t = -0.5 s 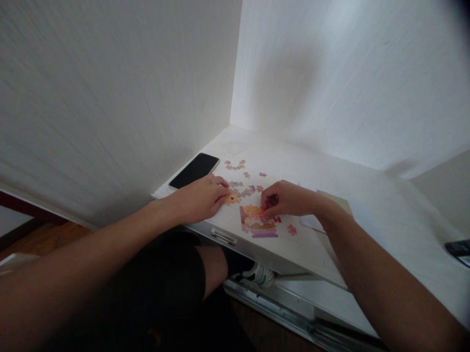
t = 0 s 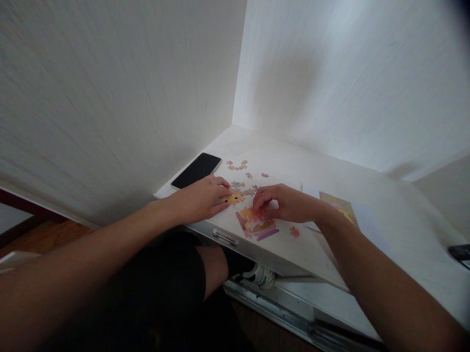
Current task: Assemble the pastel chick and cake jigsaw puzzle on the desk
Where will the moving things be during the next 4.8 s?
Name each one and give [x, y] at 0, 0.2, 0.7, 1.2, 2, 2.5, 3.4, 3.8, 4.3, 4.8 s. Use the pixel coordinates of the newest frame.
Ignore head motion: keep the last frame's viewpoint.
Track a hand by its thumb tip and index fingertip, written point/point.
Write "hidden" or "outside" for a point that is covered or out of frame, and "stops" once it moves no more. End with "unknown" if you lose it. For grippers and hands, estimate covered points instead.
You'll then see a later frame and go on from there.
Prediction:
yellow chick face puzzle section: [234, 198] [237, 200] [241, 199] [242, 198] [245, 198] [246, 198] stops
left hand: [230, 206]/[235, 199] [234, 206]/[237, 200] [240, 206]/[239, 203] [236, 202]/[241, 199] [237, 202]/[245, 199] [238, 202]/[245, 200] [241, 204]/[245, 201] [241, 204]/[245, 200] [242, 204]/[247, 201] [239, 209]/[249, 204]
right hand: [263, 216]/[256, 215] [261, 217]/[262, 209] [261, 221]/[260, 211] [260, 219]/[261, 209] [257, 219]/[259, 203] [256, 222]/[260, 204] [259, 199]/[254, 198] stops

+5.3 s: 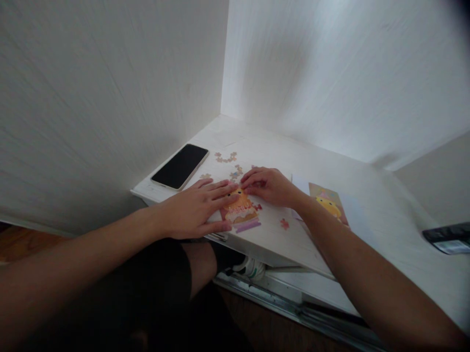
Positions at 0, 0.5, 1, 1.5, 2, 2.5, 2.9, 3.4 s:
small pink puzzle piece: hidden [266, 180] [268, 182] [268, 180] [250, 190] [252, 193] [252, 183] [256, 179]
left hand: [229, 229]/[240, 197] [227, 241]/[238, 193] [225, 230]/[233, 196] [214, 224]/[227, 200] [234, 225]/[244, 209] [232, 223]/[243, 209] [230, 224]/[242, 209] [233, 245]/[248, 210]
right hand: [247, 189]/[242, 189] [264, 166]/[259, 164] [268, 183]/[265, 179] [269, 183]/[267, 180] [254, 195]/[253, 193] [254, 196]/[254, 198] [255, 182]/[259, 186] [270, 176]/[258, 171]

